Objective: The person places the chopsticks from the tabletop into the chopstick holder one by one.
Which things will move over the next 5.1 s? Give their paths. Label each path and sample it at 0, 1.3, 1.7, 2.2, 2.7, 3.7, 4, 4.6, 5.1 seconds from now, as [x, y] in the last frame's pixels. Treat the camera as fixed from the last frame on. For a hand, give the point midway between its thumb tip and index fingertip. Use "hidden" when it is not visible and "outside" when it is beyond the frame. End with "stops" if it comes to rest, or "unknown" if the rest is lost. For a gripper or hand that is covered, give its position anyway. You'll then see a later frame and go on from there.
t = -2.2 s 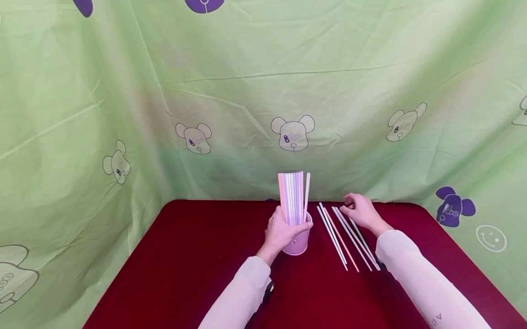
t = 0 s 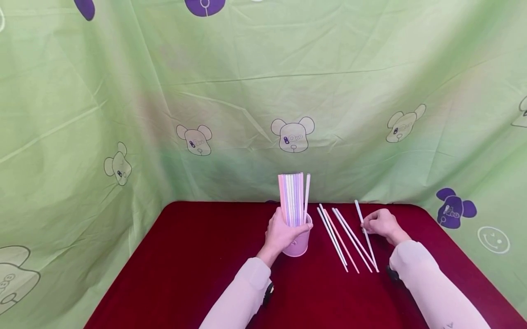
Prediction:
pale blue chopstick: [366, 236] [329, 179] [319, 186] [306, 200] [305, 206] hidden hidden hidden hidden
right hand: [373, 228] [338, 172] [326, 180] [312, 197] [311, 205] [331, 200] [347, 209] [358, 227] [363, 231]

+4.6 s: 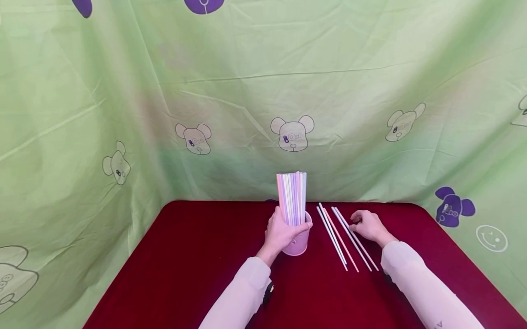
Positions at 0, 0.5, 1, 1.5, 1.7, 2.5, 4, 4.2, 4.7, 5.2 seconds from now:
pale pink chopstick: [357, 239] [361, 238] [364, 242] [366, 241] [368, 246] [340, 194] [306, 205] stops
right hand: [358, 225] [362, 230] [369, 236] [373, 238] [373, 238] [347, 188] [312, 209] [311, 211] [314, 208] [332, 204]

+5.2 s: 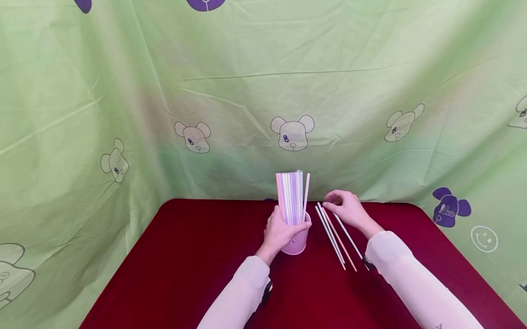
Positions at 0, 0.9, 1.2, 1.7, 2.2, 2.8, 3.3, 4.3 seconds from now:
pale green chopstick: [349, 239] [349, 238] [349, 238] [347, 239] [346, 236] [340, 210] [327, 180] [309, 198]
right hand: [331, 203] [348, 225] [350, 232] [352, 236] [355, 234] [346, 205] [334, 178] [314, 201]

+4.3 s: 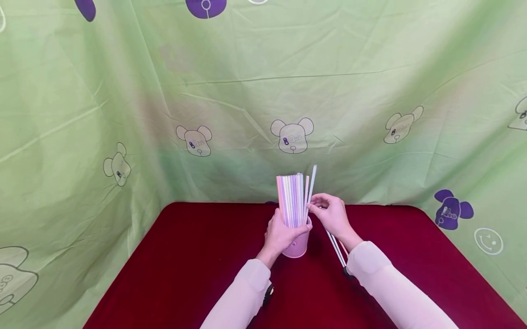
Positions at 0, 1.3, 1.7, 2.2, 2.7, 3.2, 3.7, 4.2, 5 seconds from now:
orange chopstick: [342, 244] [342, 244] [342, 244] [342, 244] [341, 242] [342, 245] [344, 244] [338, 222] [333, 180]
right hand: [314, 204] [324, 208] [336, 219] [345, 232] [344, 237] [345, 239] [350, 238] [345, 213] [341, 178]

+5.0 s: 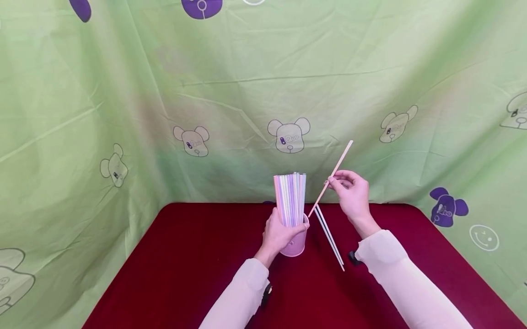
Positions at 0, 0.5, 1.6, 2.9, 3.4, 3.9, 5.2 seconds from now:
orange chopstick: [329, 179] [312, 196] [305, 206] stops
cream white chopstick: [330, 235] [330, 235] [330, 235] [333, 234] [338, 234] [339, 230] [314, 186]
right hand: [337, 177] [318, 196] [317, 208] [338, 230] [344, 234] [346, 228] [319, 185]

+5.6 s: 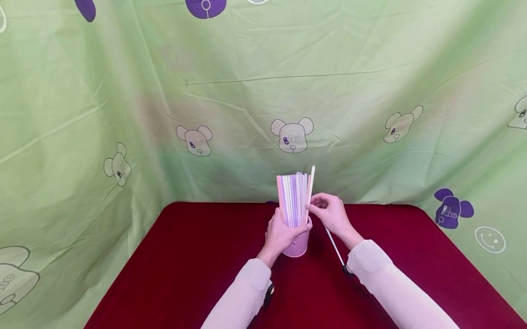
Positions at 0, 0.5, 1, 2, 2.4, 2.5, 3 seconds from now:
right hand: [314, 205] [314, 212] [325, 206] [336, 237] stops

